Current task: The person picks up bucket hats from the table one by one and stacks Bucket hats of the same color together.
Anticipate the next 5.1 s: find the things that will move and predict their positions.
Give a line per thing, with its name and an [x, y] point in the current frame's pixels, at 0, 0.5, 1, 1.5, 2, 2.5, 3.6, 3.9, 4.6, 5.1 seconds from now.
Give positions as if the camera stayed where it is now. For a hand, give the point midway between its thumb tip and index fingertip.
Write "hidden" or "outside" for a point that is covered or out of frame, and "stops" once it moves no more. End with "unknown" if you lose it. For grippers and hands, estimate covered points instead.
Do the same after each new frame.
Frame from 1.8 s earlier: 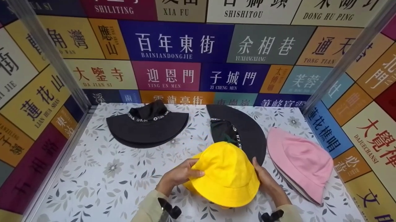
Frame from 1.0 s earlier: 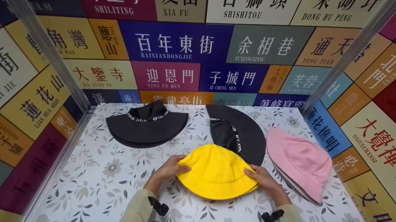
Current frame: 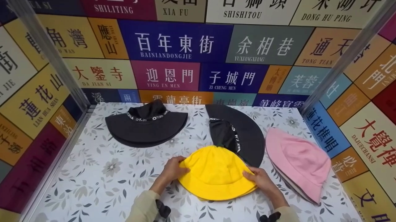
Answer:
yellow bucket hat: [217, 173] [215, 173] [213, 169] [211, 167] [206, 166] [201, 165] [165, 169] [154, 172] [130, 171] [121, 170]
left hand: [192, 162] [190, 162] [192, 156] [193, 159] [192, 161] [185, 164] [150, 168] [140, 171] [114, 172] [98, 174]
right hand: [246, 167] [244, 167] [244, 166] [243, 164] [240, 160] [233, 161] [244, 153] [247, 149] stops

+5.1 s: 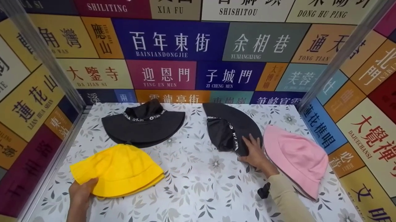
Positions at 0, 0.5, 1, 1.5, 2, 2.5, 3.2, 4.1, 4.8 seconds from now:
black bucket hat with lettered band: [233, 128] [233, 128] [233, 128] [233, 128] [225, 129] [215, 140] [205, 160] [206, 156] [210, 159]
left hand: [96, 175] [84, 178] [85, 179] [88, 175] [102, 173] [129, 155] [170, 156] [174, 154] [177, 160]
right hand: [244, 144] [242, 146] [244, 147] [247, 147] [255, 138] [257, 134] [249, 142] [252, 142] [250, 150]

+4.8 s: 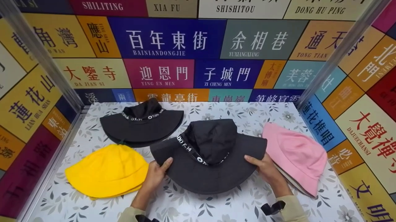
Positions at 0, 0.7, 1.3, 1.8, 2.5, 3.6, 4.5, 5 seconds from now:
black bucket hat with lettered band: [209, 157] [215, 163] stops
left hand: [176, 158] [174, 158] [174, 160] [162, 156] [149, 141] [151, 135] [146, 133] [145, 133]
right hand: [249, 148] [253, 154] [252, 159] stops

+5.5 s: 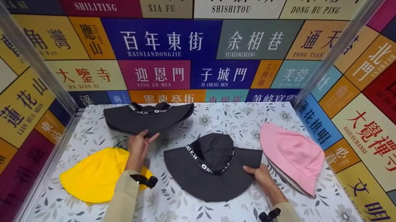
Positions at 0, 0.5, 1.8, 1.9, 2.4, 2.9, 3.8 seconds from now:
black bucket hat with lettered band: [213, 166] [213, 167] [215, 168] [216, 170] [218, 175] [221, 181] hidden
black bucket hat with lettered band: [148, 119] [155, 121] [182, 134] [186, 136] [197, 142] [204, 149] [208, 156]
left hand: [144, 128] [152, 129] [180, 147] [183, 149] [193, 155] [205, 165] [184, 167]
right hand: [248, 162] [247, 162] [247, 149] [247, 148] [252, 143] [253, 142] [243, 153]

